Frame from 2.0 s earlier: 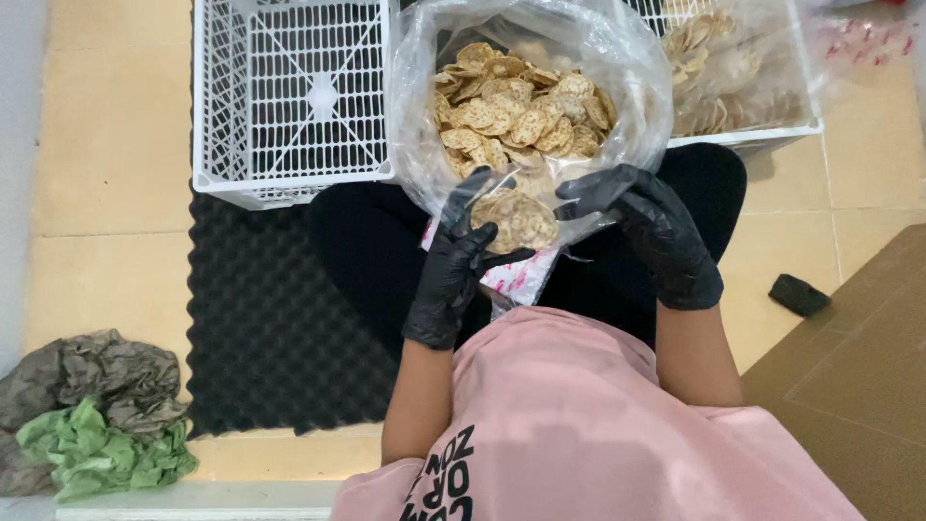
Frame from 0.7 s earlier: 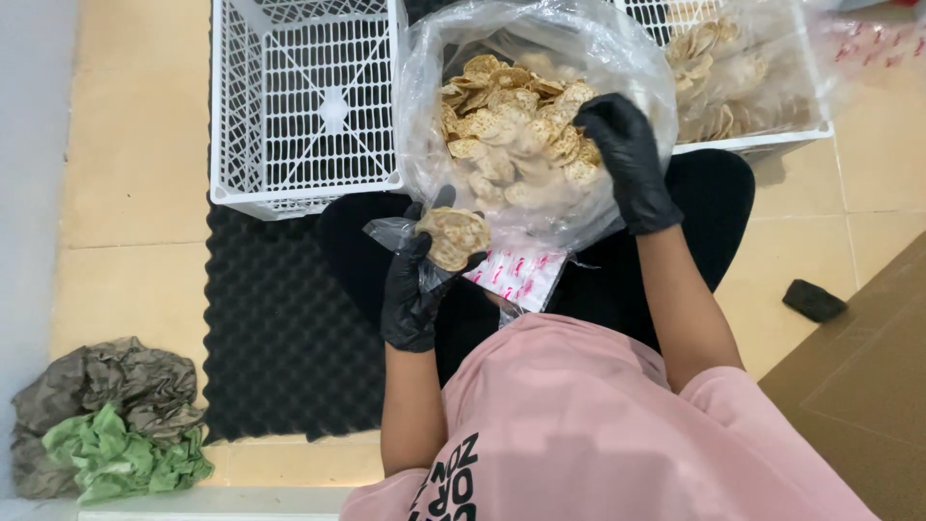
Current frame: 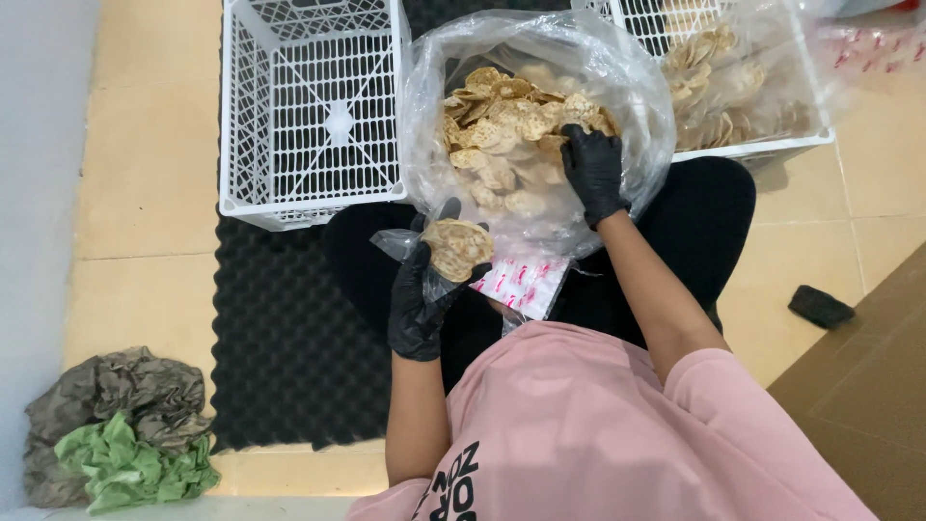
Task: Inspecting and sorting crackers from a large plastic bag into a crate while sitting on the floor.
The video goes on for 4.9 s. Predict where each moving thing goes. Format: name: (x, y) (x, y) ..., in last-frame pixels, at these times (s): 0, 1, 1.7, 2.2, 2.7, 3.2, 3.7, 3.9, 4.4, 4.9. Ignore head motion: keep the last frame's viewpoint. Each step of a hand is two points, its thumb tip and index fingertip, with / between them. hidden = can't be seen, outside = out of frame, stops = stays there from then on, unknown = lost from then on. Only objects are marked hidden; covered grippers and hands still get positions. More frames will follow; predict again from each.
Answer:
small clear plastic bag of crackers: (459, 246) (465, 249) (490, 249) (492, 250) (493, 250) (494, 250) (494, 252) (488, 252) (471, 250) (453, 242)
round speckled cracker: hidden (582, 151) (547, 208) (551, 214) (544, 216) (537, 223) (515, 240) (505, 240) (487, 236) (468, 228)
left hand: (429, 224)/(447, 214) (432, 223)/(461, 213) (463, 230)/(472, 213) (465, 227)/(478, 213) (468, 228)/(481, 213) (467, 235)/(476, 225) (468, 232)/(484, 218) (448, 234)/(460, 221) (430, 230)/(442, 224) (411, 231)/(427, 222)
right hand: (563, 147)/(565, 131) (681, 188)/(609, 151) (654, 228)/(569, 196) (595, 193)/(568, 196) (634, 216)/(565, 200) (578, 222)/(549, 217) (557, 236)/(523, 225) (547, 238)/(542, 215) (605, 187)/(617, 177) (554, 179)/(556, 171)

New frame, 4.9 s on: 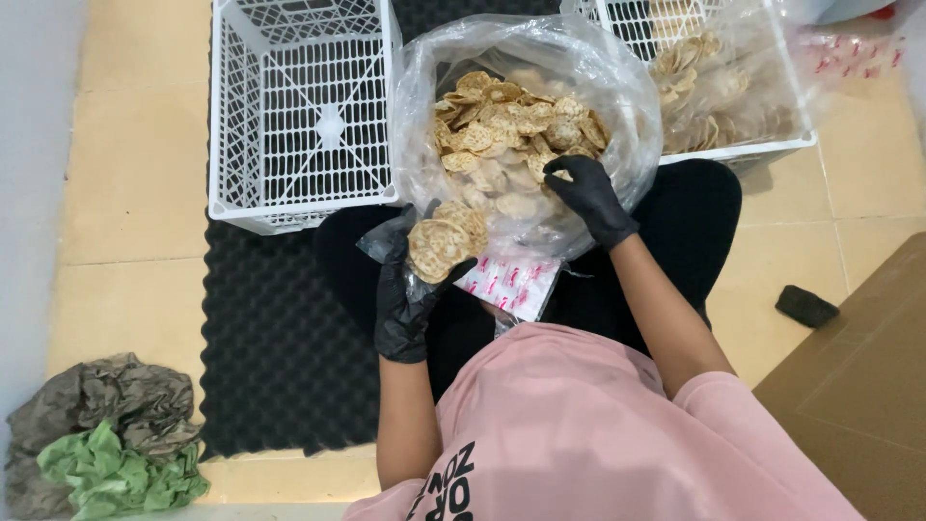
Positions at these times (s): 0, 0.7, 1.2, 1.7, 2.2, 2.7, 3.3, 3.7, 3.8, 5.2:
small clear plastic bag of crackers: (447, 240) (445, 241) (447, 241) (450, 241) (464, 244) (469, 249) (475, 253) (476, 248) (474, 247) (436, 234)
round speckled cracker: hidden hidden (568, 120) (549, 165) (525, 206) (501, 233) (503, 245) hidden hidden hidden
left hand: (405, 229)/(420, 220) (400, 236)/(416, 227) (401, 233)/(420, 225) (405, 221)/(428, 213) (414, 221)/(437, 212) (415, 233)/(437, 224) (420, 252)/(443, 243) (423, 233)/(464, 225) (418, 229)/(462, 222) (372, 243)/(401, 225)
right hand: (547, 177)/(549, 169) (544, 174)/(548, 161) (623, 146)/(582, 131) (617, 202)/(566, 163) (583, 216)/(537, 196) (549, 226)/(526, 220) (526, 236)/(518, 221) (560, 194)/(555, 177) (573, 179)/(564, 163) (556, 196)/(561, 174)

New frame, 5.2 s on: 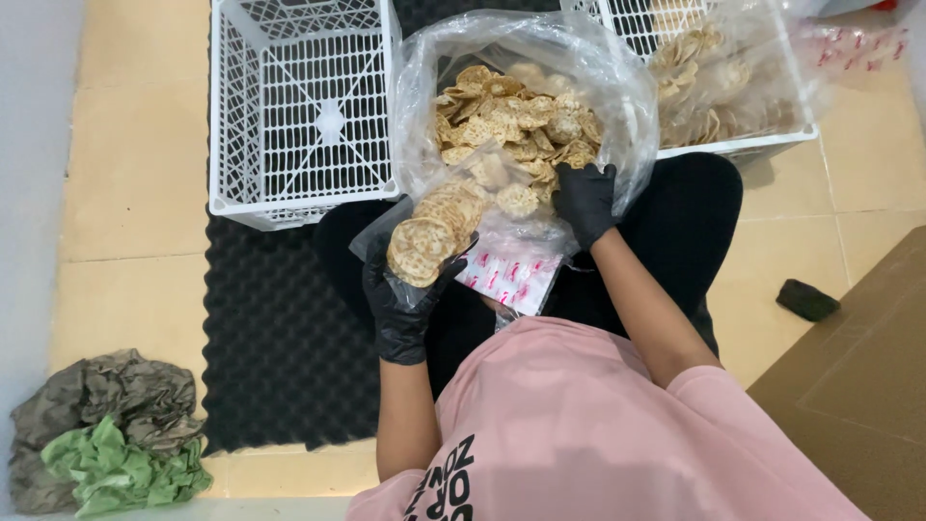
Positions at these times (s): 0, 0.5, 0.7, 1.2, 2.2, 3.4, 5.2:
small clear plastic bag of crackers: (435, 233) (433, 233) (436, 237) (448, 249) (473, 260) (463, 254) hidden
round speckled cracker: hidden hidden (569, 164) (572, 161) (516, 236) hidden hidden
left hand: (372, 242)/(400, 224) (371, 242)/(404, 222) (374, 244)/(408, 221) (378, 252)/(416, 232) (415, 258)/(431, 246) (382, 255)/(442, 225) (391, 235)/(409, 200)
right hand: (555, 193)/(560, 172) (569, 178)/(567, 163) (574, 162)/(576, 152) (598, 154)/(607, 156) (537, 240)/(538, 230) (557, 252)/(548, 174) unknown

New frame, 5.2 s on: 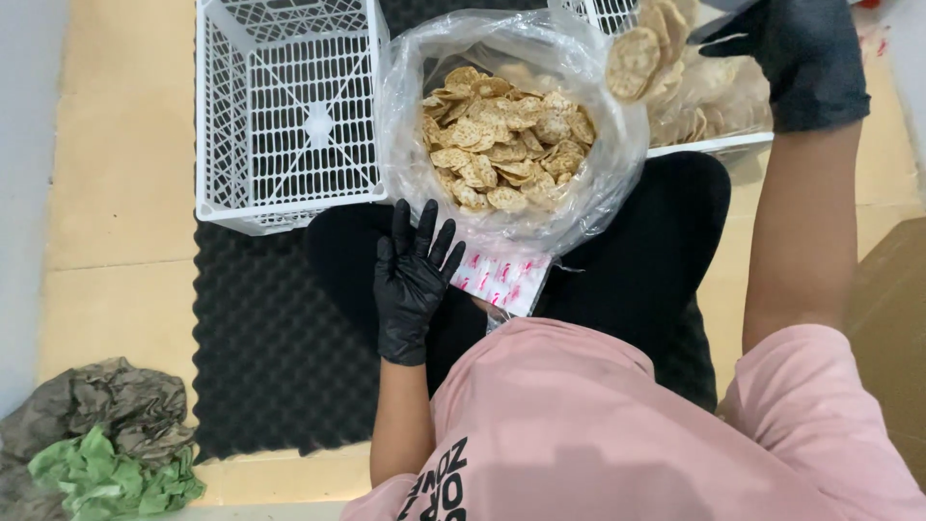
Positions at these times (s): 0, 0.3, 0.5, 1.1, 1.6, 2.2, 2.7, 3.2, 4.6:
small clear plastic bag of crackers: hidden hidden outside (665, 34) (657, 58) (667, 49) (656, 54) stops
left hand: (384, 242)/(401, 206) (371, 245)/(385, 208) (370, 249)/(385, 214) (368, 249)/(383, 214) (373, 243)/(390, 210) (375, 242)/(396, 210) (382, 240)/(407, 206) (378, 249)/(403, 214) (387, 253)/(415, 222)

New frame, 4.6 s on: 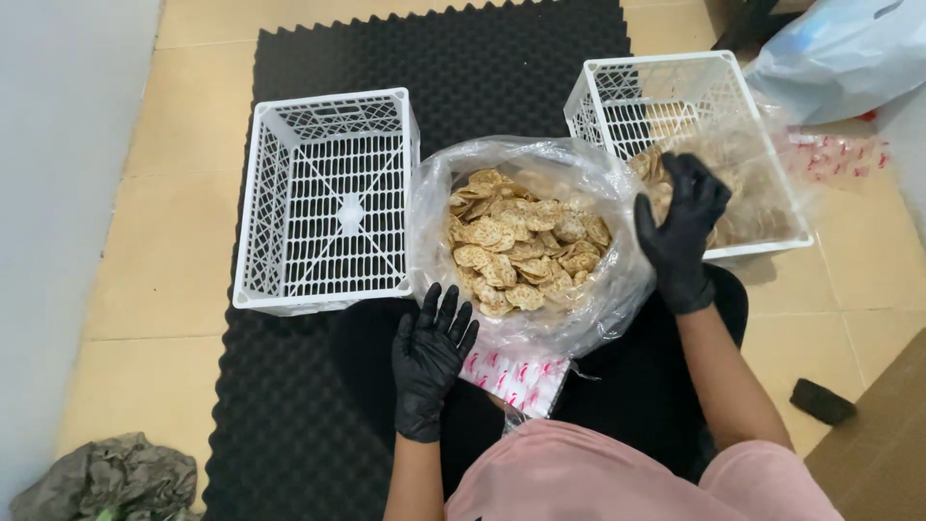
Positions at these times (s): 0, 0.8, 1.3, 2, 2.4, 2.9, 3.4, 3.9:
small clear plastic bag: hidden hidden (510, 356) (530, 361) (532, 365) (454, 312) (452, 319) (464, 319)
left hand: (405, 313)/(433, 285) (378, 317)/(407, 285) (395, 317)/(424, 287) (413, 319)/(438, 292) (533, 396)/(538, 351) (470, 323)/(477, 314) (462, 311)/(467, 306) (486, 327)/(487, 323)
right hand: (635, 197)/(663, 155) (532, 381)/(531, 371) (536, 382)/(535, 371) (539, 399)/(556, 387) (547, 345)/(552, 335) (547, 280)/(554, 248) (505, 332)/(501, 326) (516, 325)/(516, 334)

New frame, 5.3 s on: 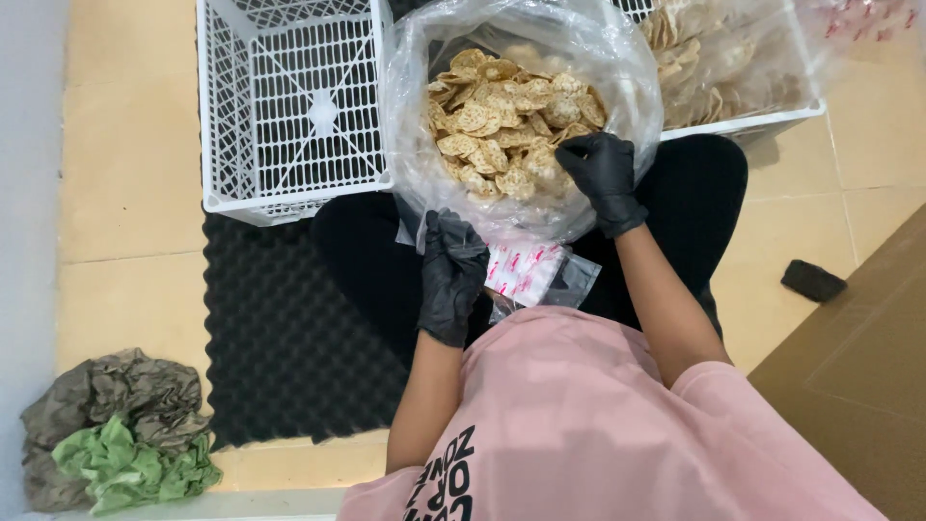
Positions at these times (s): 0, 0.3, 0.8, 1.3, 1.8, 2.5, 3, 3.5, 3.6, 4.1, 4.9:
small clear plastic bag: (446, 234) (444, 235) (449, 232) (450, 230) (452, 232) (465, 233) (491, 218) (499, 214) (499, 214) (505, 237) (513, 229)
round speckled cracker: (543, 164) (546, 155) (527, 218) (515, 228) (519, 222) (523, 219) (501, 224) (505, 217) (508, 217) (480, 222) hidden
left hand: (429, 215)/(439, 213) (430, 214)/(441, 213) (438, 213)/(448, 211) (447, 216)/(456, 209) (462, 217)/(468, 213) (454, 215)/(462, 217) (509, 225)/(501, 214) (517, 239)/(514, 234) (518, 238)/(518, 237) (470, 225)/(494, 205) (422, 224)/(493, 209)
right hand: (559, 152)/(568, 148) (573, 157)/(577, 154) (558, 225)/(564, 216) (542, 224)/(548, 220) (550, 216)/(558, 214) (557, 215)/(558, 214) (534, 220)/(541, 219) (532, 225)/(545, 202) (535, 226)/(548, 217) (545, 234)/(564, 227) (520, 239)/(509, 236)

